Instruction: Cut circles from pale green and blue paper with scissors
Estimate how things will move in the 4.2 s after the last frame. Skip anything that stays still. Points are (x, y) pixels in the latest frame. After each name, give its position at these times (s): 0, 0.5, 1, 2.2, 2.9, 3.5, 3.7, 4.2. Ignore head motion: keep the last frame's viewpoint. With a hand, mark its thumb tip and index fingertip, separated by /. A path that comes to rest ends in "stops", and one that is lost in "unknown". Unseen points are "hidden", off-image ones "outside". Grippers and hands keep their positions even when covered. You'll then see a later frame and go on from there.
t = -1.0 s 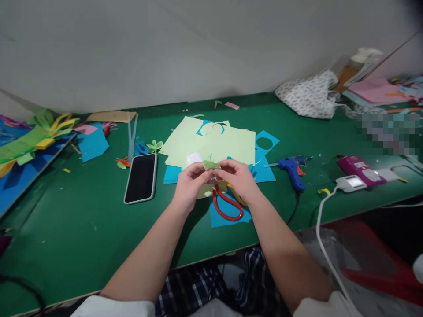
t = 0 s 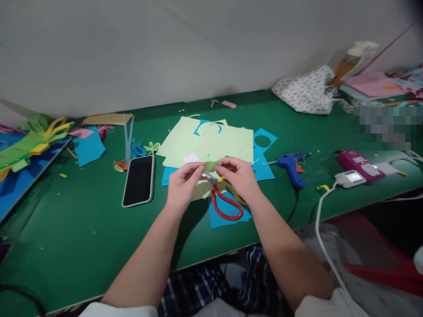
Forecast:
small pale green paper cutout: (210, 166) (209, 169) (206, 168) (209, 169) (207, 169) (206, 170) (201, 169) (188, 172)
left hand: (205, 166)/(205, 166) (206, 167)/(206, 166) (211, 170)/(196, 151) (212, 170)/(201, 155) (210, 168)/(207, 169) (209, 168)/(205, 171) (202, 166)/(198, 169) (187, 172)/(177, 148)
right hand: (214, 168)/(215, 166) (213, 168)/(214, 168) (210, 169)/(213, 172) (210, 167)/(215, 171) (210, 170)/(214, 174) (212, 167)/(213, 172) (216, 186)/(216, 178) (224, 201)/(224, 174)

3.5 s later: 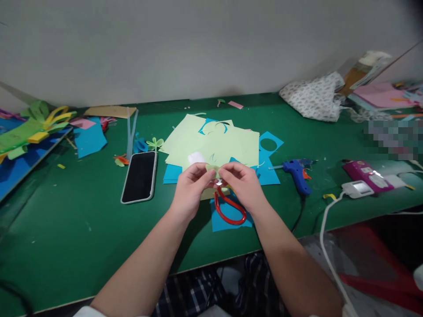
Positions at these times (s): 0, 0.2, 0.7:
small pale green paper cutout: (213, 171) (209, 170) (198, 172)
left hand: (217, 170)/(212, 172) (210, 167)/(205, 170) (196, 172)/(188, 146)
right hand: (220, 169)/(220, 173) (222, 188)/(222, 180) (229, 204)/(230, 176)

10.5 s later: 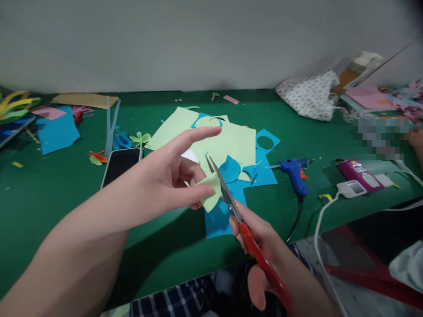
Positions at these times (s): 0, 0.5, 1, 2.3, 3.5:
small pale green paper cutout: (210, 191) (207, 194) (207, 188) (226, 176) (221, 170)
red and yellow handled scissors: (245, 231) (243, 229) (254, 221) (251, 228) (262, 220)
left hand: (213, 190)/(223, 130) (209, 193)/(223, 134) (206, 185)/(221, 130) (228, 179)/(223, 127) (225, 170)/(216, 124)
right hand: outside/(221, 199) (224, 302)/(215, 208) (237, 225)/(227, 191) (222, 302)/(226, 191) (242, 313)/(236, 199)

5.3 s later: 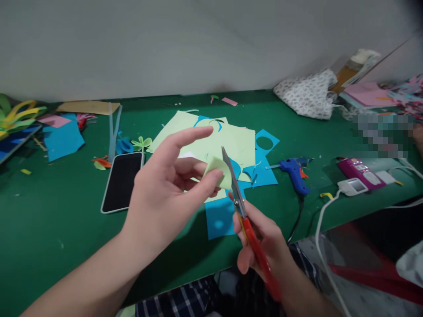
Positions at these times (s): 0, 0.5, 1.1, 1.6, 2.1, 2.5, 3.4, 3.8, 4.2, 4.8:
small pale green paper cutout: (219, 173) (217, 164) (221, 163) (231, 175) (235, 174) (233, 171) (230, 164) (230, 170) (227, 180) (232, 170)
red and yellow handled scissors: hidden (274, 165) (257, 169) (262, 167) stops
left hand: (223, 172)/(211, 133) (223, 165)/(218, 140) (228, 170)/(221, 146) (236, 181)/(234, 154) (231, 180)/(231, 153) (230, 176)/(230, 155) (230, 172)/(226, 148) (226, 165)/(231, 164) (228, 174)/(232, 164) (221, 186)/(232, 147)

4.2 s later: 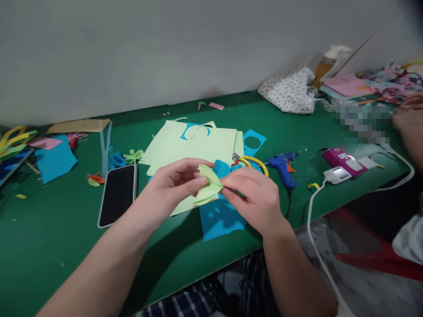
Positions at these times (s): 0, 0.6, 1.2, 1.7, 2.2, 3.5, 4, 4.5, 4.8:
small pale green paper cutout: (209, 183) (213, 174) (213, 176) (211, 179) (212, 180) (211, 181) (225, 167) (219, 176) (224, 182)
left hand: (210, 177)/(213, 168) (202, 189)/(205, 155) (199, 181)/(210, 170) (200, 182)/(203, 179) (205, 180)/(208, 181) (204, 181)/(207, 184) (194, 173)/(198, 161) (212, 186)/(215, 175) (219, 191)/(225, 179)
right hand: (221, 185)/(216, 191) (226, 176)/(220, 185) (224, 178)/(219, 179) (220, 180)/(218, 181) (219, 180)/(217, 183) (216, 183)/(212, 185) (233, 169)/(235, 170) (224, 175)/(226, 177) (224, 175)/(223, 181)

